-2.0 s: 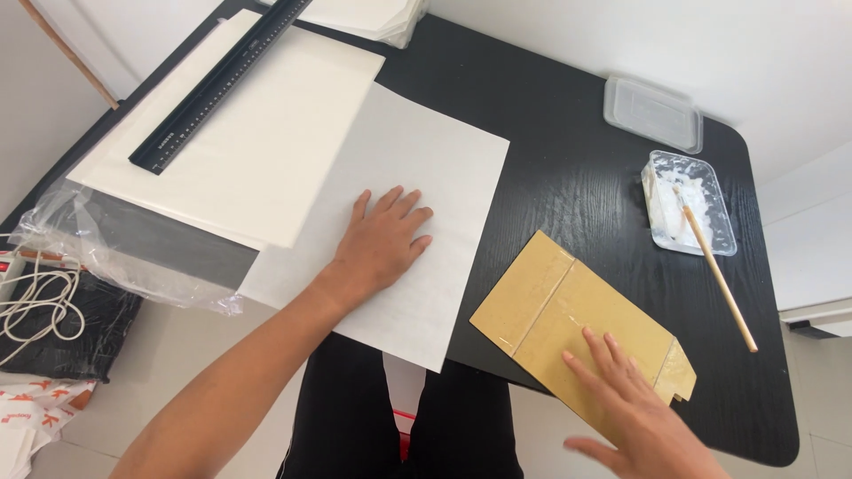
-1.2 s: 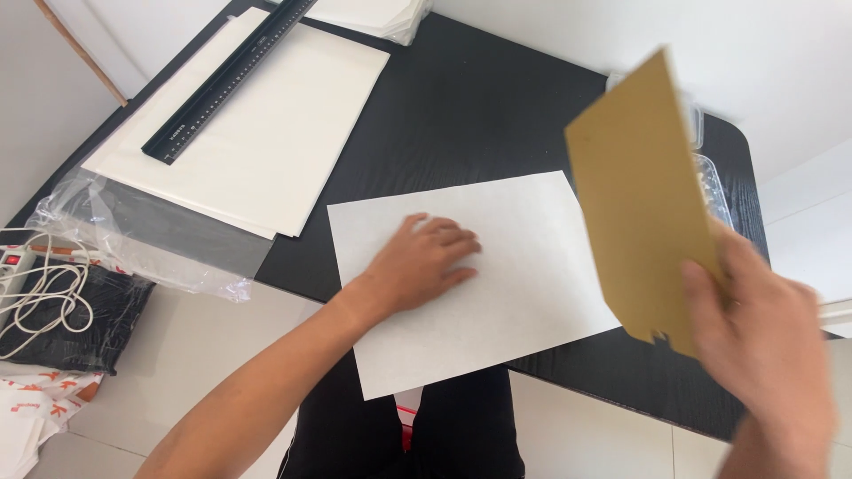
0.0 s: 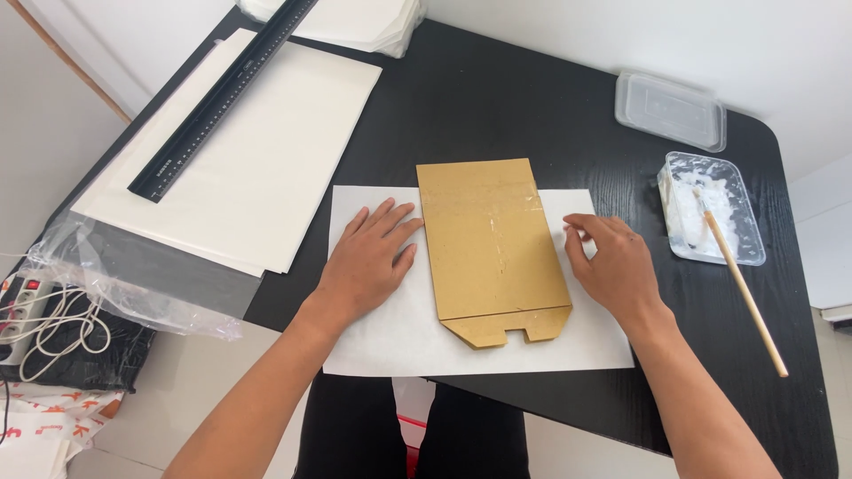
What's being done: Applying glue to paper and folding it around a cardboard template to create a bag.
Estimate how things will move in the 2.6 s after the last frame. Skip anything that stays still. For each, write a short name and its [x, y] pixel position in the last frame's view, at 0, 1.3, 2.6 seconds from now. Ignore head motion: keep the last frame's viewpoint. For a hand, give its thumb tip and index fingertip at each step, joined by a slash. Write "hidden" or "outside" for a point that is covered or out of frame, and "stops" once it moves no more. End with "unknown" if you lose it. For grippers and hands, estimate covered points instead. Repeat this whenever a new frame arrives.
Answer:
right hand: [572, 234]/[562, 226] [557, 247]/[557, 231] [572, 244]/[563, 242]

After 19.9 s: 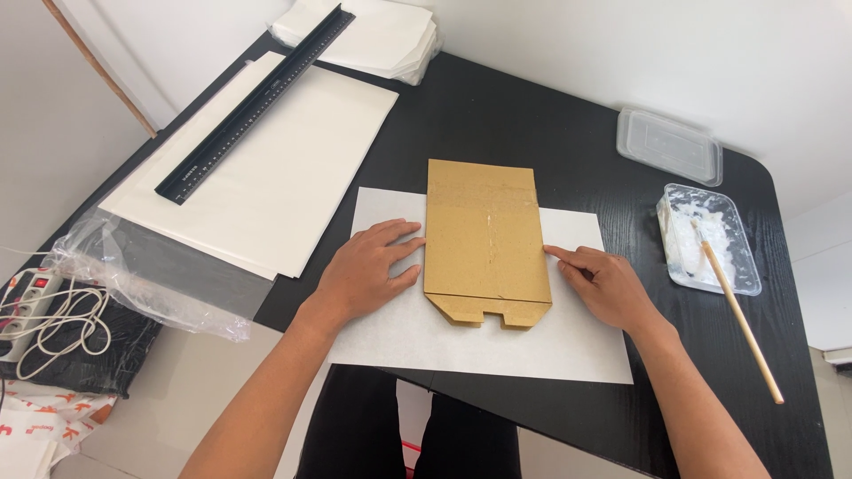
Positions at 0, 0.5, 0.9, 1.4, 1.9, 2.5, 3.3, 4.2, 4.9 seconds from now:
white paper sheet: [479, 282] [479, 282] [479, 282] [479, 282] [479, 282] [479, 282] [479, 282] [484, 283] [517, 288]
left hand: [423, 265]/[423, 243] [424, 265]/[423, 242] [422, 264]/[423, 242] [423, 265]/[423, 243] [422, 263]/[423, 243] [400, 240]/[409, 235] [379, 250]/[378, 210] [387, 245]/[380, 233] [543, 276]/[488, 252]

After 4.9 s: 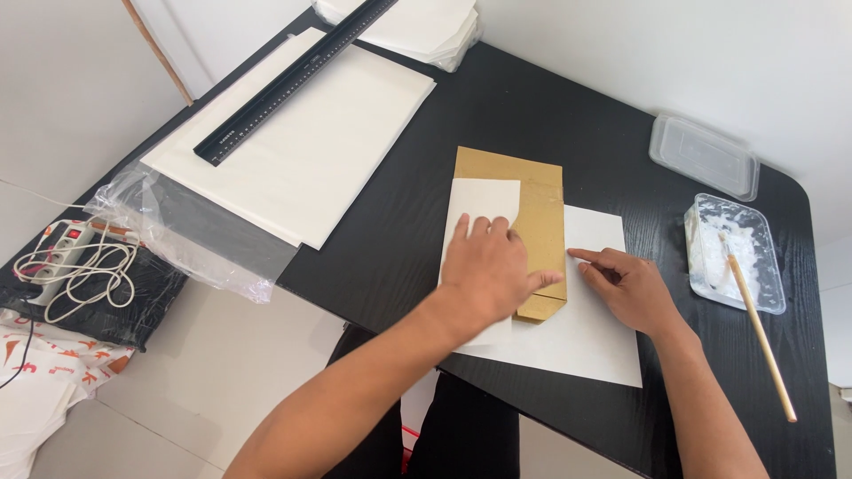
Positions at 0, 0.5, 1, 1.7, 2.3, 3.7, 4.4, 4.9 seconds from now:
brown cardboard template: [506, 233] [506, 233] [506, 233] [506, 233] [499, 254] stops
left hand: [565, 269]/[510, 242] [536, 266]/[530, 251] [452, 257]/[465, 240] [485, 273]/[491, 253] [483, 299]/[494, 288] [502, 323]/[511, 291] [517, 326]/[521, 292] [512, 316]/[523, 292]
right hand: [583, 264]/[574, 253] [583, 266]/[574, 253] [584, 265]/[573, 252] [584, 266]/[572, 253] [571, 268]/[562, 256] [593, 231]/[597, 213] [529, 265]/[528, 267] [528, 281]/[513, 267]

